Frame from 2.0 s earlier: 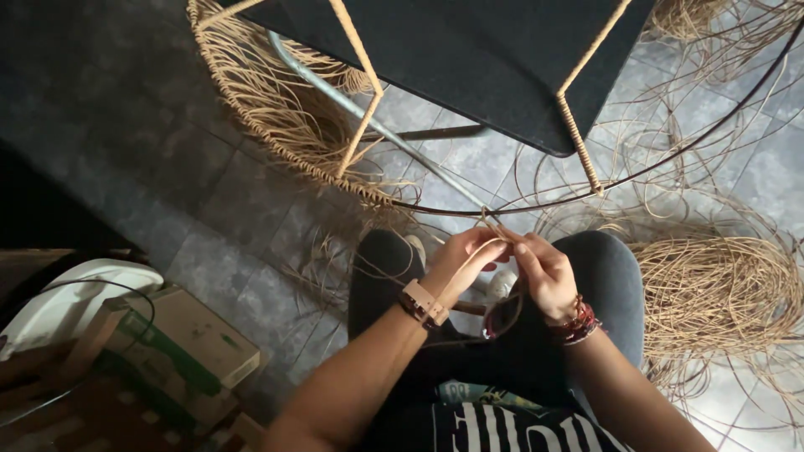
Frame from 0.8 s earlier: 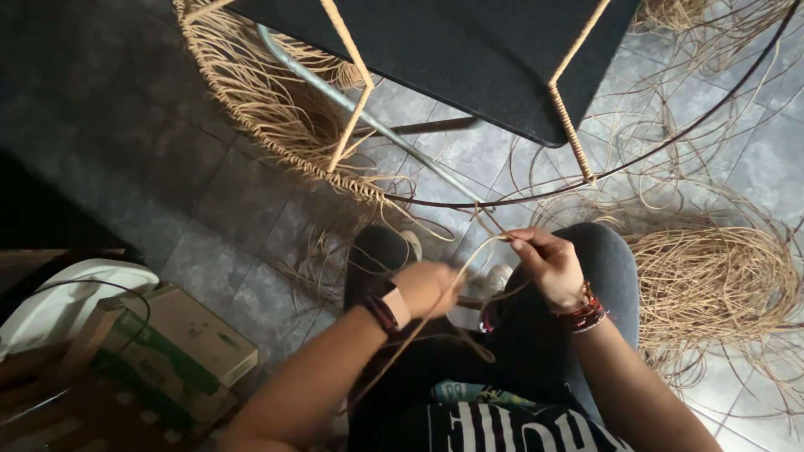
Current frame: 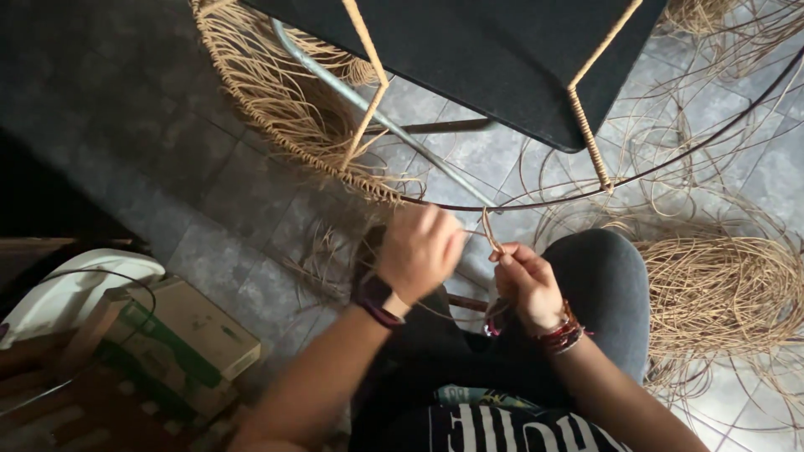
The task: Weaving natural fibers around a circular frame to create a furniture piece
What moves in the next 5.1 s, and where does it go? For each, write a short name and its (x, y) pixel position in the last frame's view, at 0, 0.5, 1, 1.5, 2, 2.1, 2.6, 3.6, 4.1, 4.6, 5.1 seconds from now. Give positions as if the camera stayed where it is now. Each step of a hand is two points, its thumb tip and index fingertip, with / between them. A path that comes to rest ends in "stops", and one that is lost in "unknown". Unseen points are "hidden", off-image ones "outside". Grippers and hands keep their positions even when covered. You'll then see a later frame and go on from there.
circular metal frame with woven fibers: (383, 192) (383, 192) (383, 192) (383, 192) (383, 192) (383, 192) (378, 195) (405, 201) (413, 198) (422, 188) (408, 185)
tan fiber strand: (492, 242) (488, 237) (478, 221) (485, 233) (481, 242) (478, 241) (449, 236) (408, 209) hidden hidden hidden
left hand: (460, 237)/(448, 228) (478, 224)/(485, 234) (450, 154)/(459, 173) (427, 137)/(436, 169) (441, 241)/(446, 277) (438, 242)/(438, 276) (420, 241)/(435, 248) (418, 190)/(382, 186) (391, 196)/(374, 189) (309, 245)/(293, 229) (409, 233)/(398, 220)
right hand: (506, 259)/(495, 259) (501, 255)/(492, 247) (495, 260)/(482, 267) (489, 284)/(487, 308) (469, 297)/(475, 312) (479, 285)/(486, 286) (447, 214)/(448, 208) (404, 210)/(409, 204) (405, 201)/(418, 202) (405, 194)/(422, 199) (425, 200)/(429, 194)

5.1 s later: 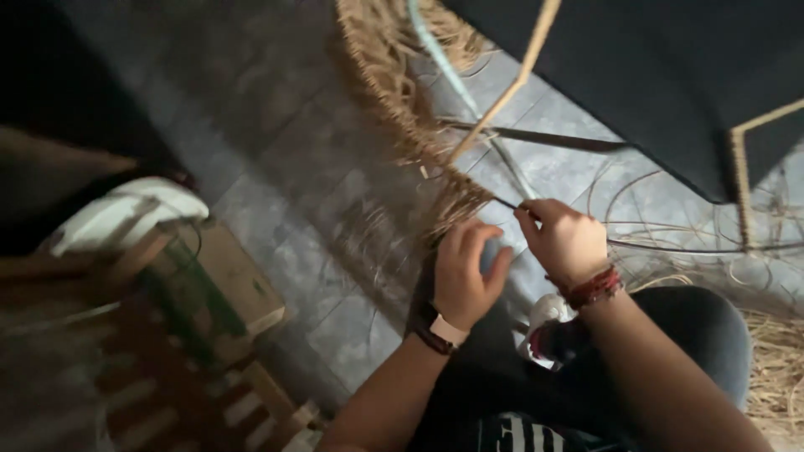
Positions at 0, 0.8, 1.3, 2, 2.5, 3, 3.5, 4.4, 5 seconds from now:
circular metal frame with woven fibers: (477, 188) (541, 168) stops
left hand: (511, 248)/(503, 232) outside (766, 344)/(775, 370) (786, 439)/outside outside outside outside outside outside
right hand: (520, 214)/(525, 209) (748, 405)/(751, 401) (685, 352)/(676, 352) outside outside outside outside outside outside

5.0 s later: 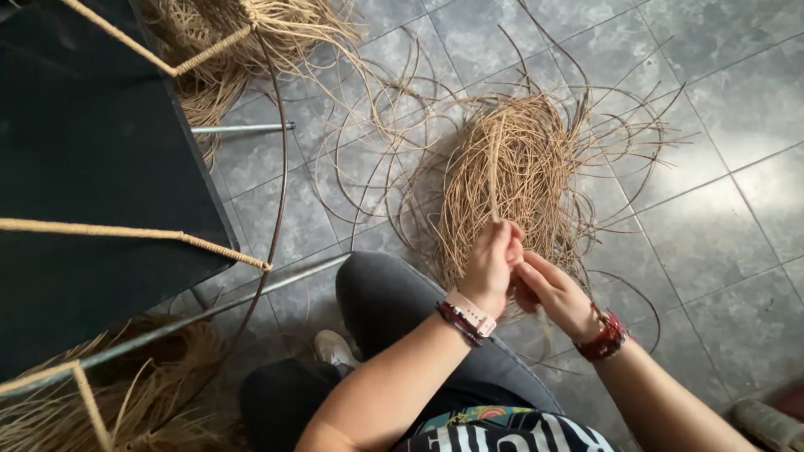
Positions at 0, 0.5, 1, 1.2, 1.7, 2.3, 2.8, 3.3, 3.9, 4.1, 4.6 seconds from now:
tan fiber strand: (500, 226) (489, 247) (506, 268) (489, 282) (387, 321) outside (363, 324) (327, 330) (290, 337) (281, 335) (236, 322)
left hand: (499, 218)/(521, 231) (444, 199)/(471, 193) (507, 274)/(489, 262) (484, 284)/(476, 286) (400, 354)/(371, 318) (352, 366)/(336, 339) (365, 339)/(357, 315) (359, 350)/(335, 318) (274, 361)/(268, 367) (255, 381)/(225, 360) (260, 349)/(226, 329)
right hand: (522, 266)/(506, 272) (522, 284)/(508, 291) (525, 279)/(522, 282) (512, 291)/(501, 285) (392, 341)/(399, 331) (366, 340)/(373, 332) (367, 322)/(385, 316) (377, 315)/(369, 315) (326, 314)/(330, 317) (306, 325)/(305, 323) (248, 316)/(256, 317)

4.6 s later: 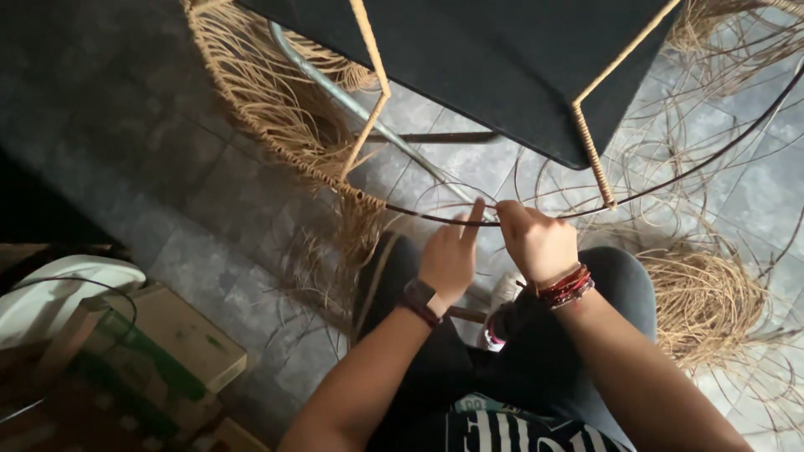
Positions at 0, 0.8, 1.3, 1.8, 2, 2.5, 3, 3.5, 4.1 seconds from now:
tan fiber strand: (489, 205) (515, 232) (504, 247) (505, 260) (506, 254) (511, 255) stops
left hand: (471, 239)/(484, 203) (519, 217)/(505, 224) (506, 289)/(493, 289) (516, 304)/(511, 312) (528, 284)/(528, 296) (531, 291)/(530, 306) (527, 319)/(519, 339) (535, 312)/(521, 332) (548, 298)/(549, 277)
right hand: (501, 212)/(506, 219) (512, 252)/(522, 234) (511, 263)/(502, 265) (510, 252)/(506, 249) (514, 250)/(508, 247) (520, 248)/(514, 249) (521, 249)/(514, 250) (522, 245)/(516, 246) (527, 250)/(521, 247)

